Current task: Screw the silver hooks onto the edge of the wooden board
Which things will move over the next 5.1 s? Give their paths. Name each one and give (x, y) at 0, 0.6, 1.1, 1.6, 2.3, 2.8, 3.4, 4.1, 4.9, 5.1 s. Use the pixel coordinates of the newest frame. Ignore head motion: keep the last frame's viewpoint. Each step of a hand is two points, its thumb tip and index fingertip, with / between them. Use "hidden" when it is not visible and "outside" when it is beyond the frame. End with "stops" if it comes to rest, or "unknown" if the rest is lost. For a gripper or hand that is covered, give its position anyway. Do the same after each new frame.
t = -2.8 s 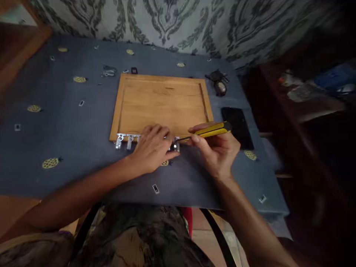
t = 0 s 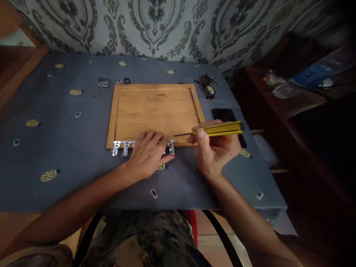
yellow and black screwdriver: (211, 131) (193, 121) (156, 109) stops
silver metal hook: (103, 85) (103, 85) (103, 85) (103, 85) (103, 85) (99, 92) (104, 91) (85, 82) (163, 170) (173, 177)
left hand: (172, 154)/(165, 143) (172, 153)/(165, 142) (123, 128)/(122, 124) (80, 95)/(73, 89) (103, 87)/(98, 80) (96, 88)/(92, 82) (106, 93)/(103, 85) (88, 81)/(89, 80) (158, 161)/(165, 159) (168, 166)/(175, 163)
right hand: (197, 127)/(198, 135) (190, 119)/(187, 121) (184, 127)/(184, 122) (190, 129)/(185, 127) (193, 127)/(188, 126) (193, 128)/(188, 125) (197, 125)/(193, 122) (201, 122)/(197, 120) (172, 185)/(166, 175) (178, 189)/(173, 185)

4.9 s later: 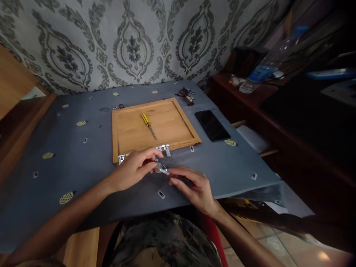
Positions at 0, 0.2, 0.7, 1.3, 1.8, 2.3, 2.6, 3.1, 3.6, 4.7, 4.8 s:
silver metal hook: (162, 169) (172, 173) (183, 154) (178, 149) (178, 148) stops
left hand: (157, 163)/(163, 160) (166, 165)/(172, 162) (153, 141)/(156, 141) (176, 157)/(171, 147) stops
right hand: (172, 179)/(166, 173) (178, 182)/(173, 180) (184, 159)/(180, 162) (178, 152)/(175, 159) (177, 151)/(176, 159) (185, 152)/(178, 150) (185, 155)/(175, 150) (185, 155)/(176, 150) (186, 156)/(175, 150) (185, 153)/(177, 152) (185, 153)/(177, 152)

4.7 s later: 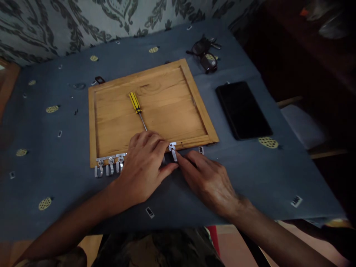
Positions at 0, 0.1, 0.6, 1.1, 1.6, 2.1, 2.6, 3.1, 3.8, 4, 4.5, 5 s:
left hand: (173, 162)/(169, 148) (172, 161)/(169, 149) (173, 162)/(168, 149) (173, 162)/(169, 149) (173, 161)/(169, 148) (175, 159)/(172, 145) (174, 159)/(172, 145) (176, 159)/(173, 145) (175, 159)/(172, 145) (176, 159)/(172, 144) (166, 148)/(164, 139) (170, 160)/(165, 147)
right hand: (185, 162)/(174, 156) (184, 162)/(174, 156) (185, 159)/(175, 146) (189, 161)/(172, 151) (189, 159)/(175, 152) (190, 158)/(174, 152) (190, 160)/(173, 152) (189, 159)/(175, 153) (188, 159)/(173, 153) (188, 160)/(174, 153) (189, 158)/(175, 154) (188, 158)/(172, 156)

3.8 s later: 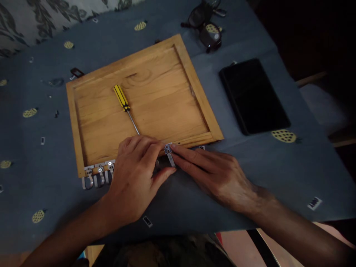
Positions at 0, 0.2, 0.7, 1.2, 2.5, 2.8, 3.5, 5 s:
left hand: (171, 164)/(166, 148) (172, 163)/(167, 147) (158, 154)/(156, 142) (165, 166)/(158, 151) (161, 169)/(149, 154) (87, 131)/(89, 126) (59, 116)/(52, 111) (167, 148)/(162, 149)

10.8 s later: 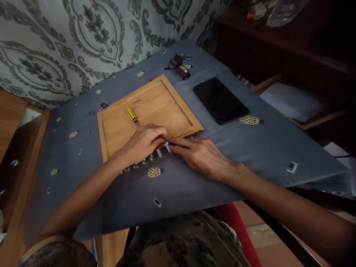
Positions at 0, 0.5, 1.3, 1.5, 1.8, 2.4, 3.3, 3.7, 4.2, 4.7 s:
left hand: (164, 138)/(164, 142) (161, 135)/(161, 140) (171, 152)/(162, 145) (171, 152)/(162, 146) (172, 152)/(162, 146) (172, 152)/(162, 147) (171, 152)/(160, 146) (149, 136)/(147, 133) (125, 120)/(133, 113) (136, 118)/(129, 110)

